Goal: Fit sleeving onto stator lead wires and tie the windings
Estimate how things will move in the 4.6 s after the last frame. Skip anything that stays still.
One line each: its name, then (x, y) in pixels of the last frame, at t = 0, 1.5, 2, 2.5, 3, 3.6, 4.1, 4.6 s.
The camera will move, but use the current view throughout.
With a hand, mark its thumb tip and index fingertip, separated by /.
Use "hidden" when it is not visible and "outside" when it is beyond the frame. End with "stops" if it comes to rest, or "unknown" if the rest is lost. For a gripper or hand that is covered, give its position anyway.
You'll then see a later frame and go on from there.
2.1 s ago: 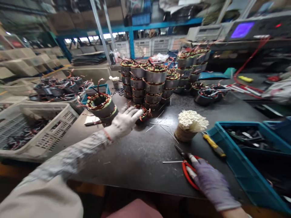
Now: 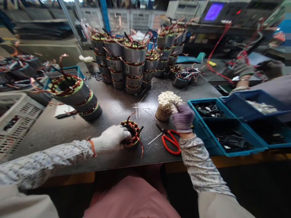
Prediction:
thin white sleeving tube: hidden (145, 162) (141, 164) (140, 163) (141, 152) (139, 151) (141, 147) (147, 148)
left hand: (121, 146)/(127, 141) (129, 147)/(129, 144) (132, 146)/(135, 131) (135, 145)/(137, 132) (134, 142)/(135, 133) (137, 144)/(140, 144) (138, 147)/(141, 139) (138, 148)/(142, 132)
right hand: (171, 104)/(170, 103) (159, 196)/(154, 199) (151, 192)/(148, 190) (149, 194)/(146, 192) (140, 154)/(140, 152) (138, 151)/(138, 153) (143, 151)/(142, 153) (148, 130)/(149, 142)

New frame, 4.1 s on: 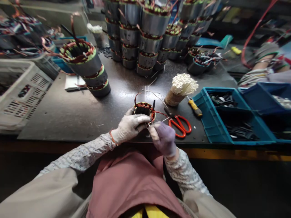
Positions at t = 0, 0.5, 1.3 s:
thin white sleeving tube: (150, 126) (155, 127) (163, 129)
left hand: (145, 126)/(149, 120) (145, 128)/(150, 114) unknown
right hand: (151, 129)/(150, 131) (160, 108)/(160, 121) (152, 123)/(149, 121)

